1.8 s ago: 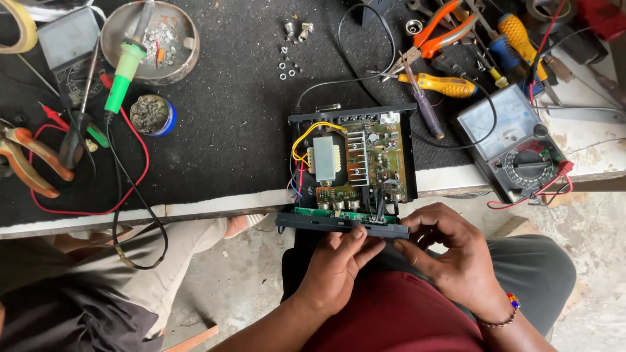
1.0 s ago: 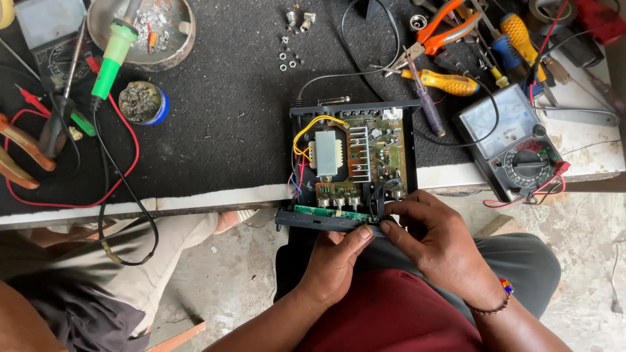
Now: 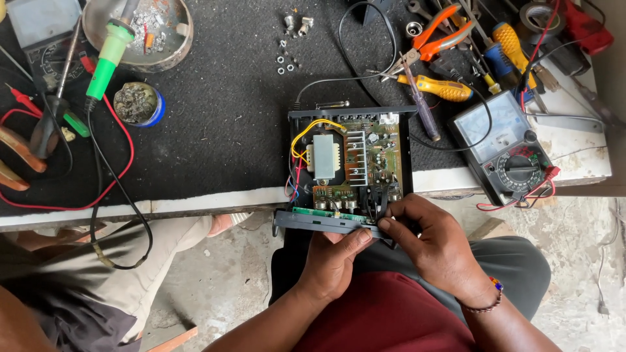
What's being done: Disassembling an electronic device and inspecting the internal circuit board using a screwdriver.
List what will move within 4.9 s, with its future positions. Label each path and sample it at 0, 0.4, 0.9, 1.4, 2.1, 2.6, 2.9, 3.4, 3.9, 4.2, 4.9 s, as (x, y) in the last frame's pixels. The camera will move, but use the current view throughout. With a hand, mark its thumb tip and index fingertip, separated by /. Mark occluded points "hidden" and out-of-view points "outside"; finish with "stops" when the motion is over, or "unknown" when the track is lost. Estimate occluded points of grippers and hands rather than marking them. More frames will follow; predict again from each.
left hand: (366, 233)/(364, 210) (367, 230)/(366, 214) (371, 228)/(373, 224) (365, 229)/(368, 220) (363, 240)/(368, 227) (365, 239)/(365, 227) (366, 241)/(367, 218) (369, 239)/(372, 233) (368, 238)/(370, 230) (368, 239)/(369, 228) (372, 238)/(375, 227)
right hand: (385, 222)/(387, 225) (388, 219)/(392, 226) (387, 217)/(389, 222) (393, 211)/(395, 218) (421, 187)/(418, 166) (383, 236)/(377, 229) (374, 235)/(375, 235) (376, 230)/(379, 234) (378, 229)/(382, 233) (377, 228)/(382, 234) (378, 227)/(385, 238)

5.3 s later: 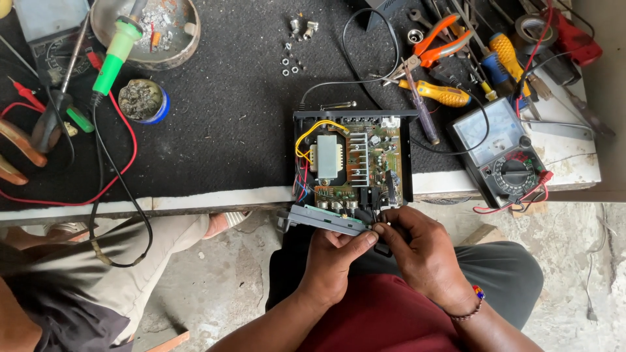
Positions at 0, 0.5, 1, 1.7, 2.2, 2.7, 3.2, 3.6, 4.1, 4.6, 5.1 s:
black front panel with green circuit strip: (341, 226) (338, 228) (339, 229) (337, 236) (325, 234) (320, 241) (313, 248) (307, 250) (300, 245) (299, 246) (256, 222)
left hand: (376, 235)/(379, 226) (368, 238)/(370, 224) (373, 239)/(374, 220) (365, 246)/(367, 232) (361, 251)/(360, 226) (342, 258)/(342, 229) (330, 258)/(324, 218) (316, 258)/(320, 215) (306, 252)/(302, 208) (304, 252)/(305, 210) (254, 233)/(254, 179)
right hand: (380, 226)/(385, 235) (379, 233)/(377, 230) (378, 230)/(378, 233) (395, 225)/(396, 222) (353, 239)/(344, 221) (336, 238)/(323, 227) (320, 238)/(313, 236) (314, 236)/(308, 235) (309, 229)/(305, 231) (309, 228)/(303, 234) (349, 246)/(333, 217)

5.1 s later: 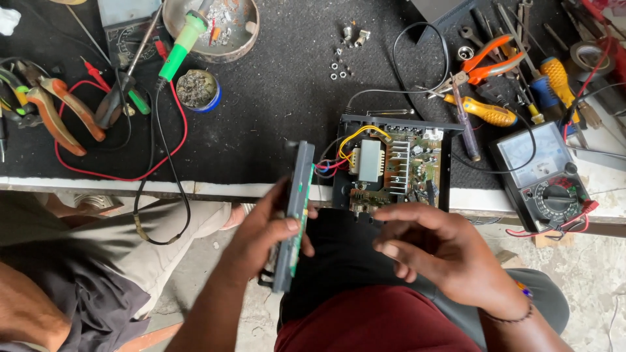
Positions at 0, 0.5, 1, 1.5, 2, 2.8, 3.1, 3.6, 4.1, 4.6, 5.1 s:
black front panel with green circuit strip: (294, 216) (269, 151) (270, 139) (271, 141) (274, 138) (273, 153) (275, 178) (275, 178) (307, 196) (278, 157) (271, 104)
open amplifier chassis with circuit board: (393, 165) (393, 165) (394, 165) (394, 148) stops
left hand: (296, 226)/(296, 174) (270, 155)/(293, 120) (266, 136)/(292, 121) (264, 135)/(293, 119) (267, 131)/(295, 118) (271, 130)/(289, 117) (273, 126)/(280, 106) (333, 197)/(287, 135) (323, 227)/(320, 170) (260, 187)/(306, 125) (268, 127)/(306, 82)
right hand: (390, 249)/(376, 219) (444, 233)/(463, 208) (436, 217)/(447, 191) (453, 187)/(461, 164) (442, 190)/(462, 159) (442, 190)/(463, 161) stops

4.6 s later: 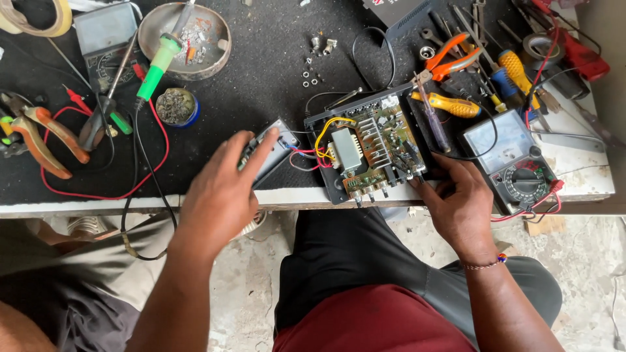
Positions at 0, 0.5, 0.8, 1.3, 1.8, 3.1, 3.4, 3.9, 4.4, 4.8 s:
black front panel with green circuit strip: (256, 163) (248, 115) stops
open amplifier chassis with circuit board: (368, 144) (368, 144) (367, 143) (367, 146) (370, 157) (368, 151) stops
left hand: (241, 194)/(277, 131) (247, 137)/(277, 91) (247, 143)/(272, 88) (311, 189)/(304, 179) (321, 183)/(319, 166) (319, 173)/(326, 164) (320, 173)/(327, 164) (320, 174)/(326, 164) (320, 174)/(327, 165) (326, 171)/(328, 164)
right hand: (418, 180)/(438, 154) (417, 180)/(437, 156) (417, 179)/(438, 156) (415, 180)/(434, 160) (412, 201)/(429, 187) (441, 196)/(431, 160) (438, 159)/(426, 149) (419, 180)/(408, 173) (445, 164)/(441, 162) (442, 165)/(445, 164)

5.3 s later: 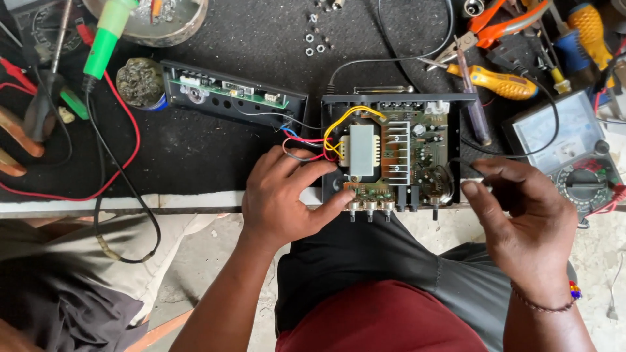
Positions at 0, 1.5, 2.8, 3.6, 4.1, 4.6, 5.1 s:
left hand: (351, 186)/(334, 168) (319, 183)/(329, 168) (349, 204)/(343, 181) stops
right hand: (471, 183)/(483, 170) (363, 222)/(370, 194) (433, 214)/(463, 165) (444, 210)/(465, 166) (443, 210)/(464, 166) (443, 213)/(455, 195) (446, 211)/(456, 198)

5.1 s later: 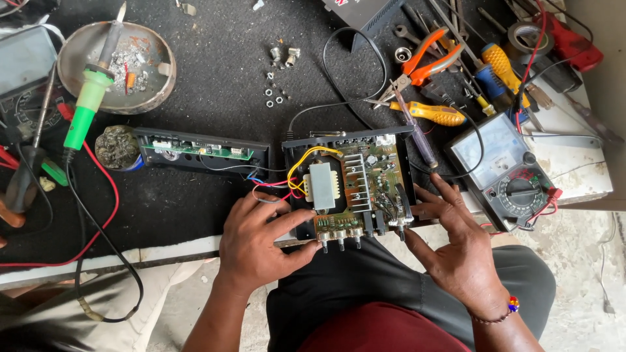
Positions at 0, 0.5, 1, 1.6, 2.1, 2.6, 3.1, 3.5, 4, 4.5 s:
left hand: (316, 236)/(312, 215) (318, 238)/(312, 212) (320, 242)/(315, 217) (315, 241)/(314, 217) (315, 242)/(314, 217) (315, 241)/(314, 218) (315, 243)/(312, 216) (315, 243)/(309, 217) (300, 239)/(304, 216) (295, 237)/(299, 215)
right hand: (406, 231)/(412, 218) (405, 233)/(412, 218) (406, 234)/(413, 221) (404, 235)/(412, 228) (405, 236)/(410, 225) (403, 235)/(408, 222) (414, 234)/(423, 206) (422, 152)/(419, 125) (416, 153)/(407, 137) (439, 178)/(445, 152)

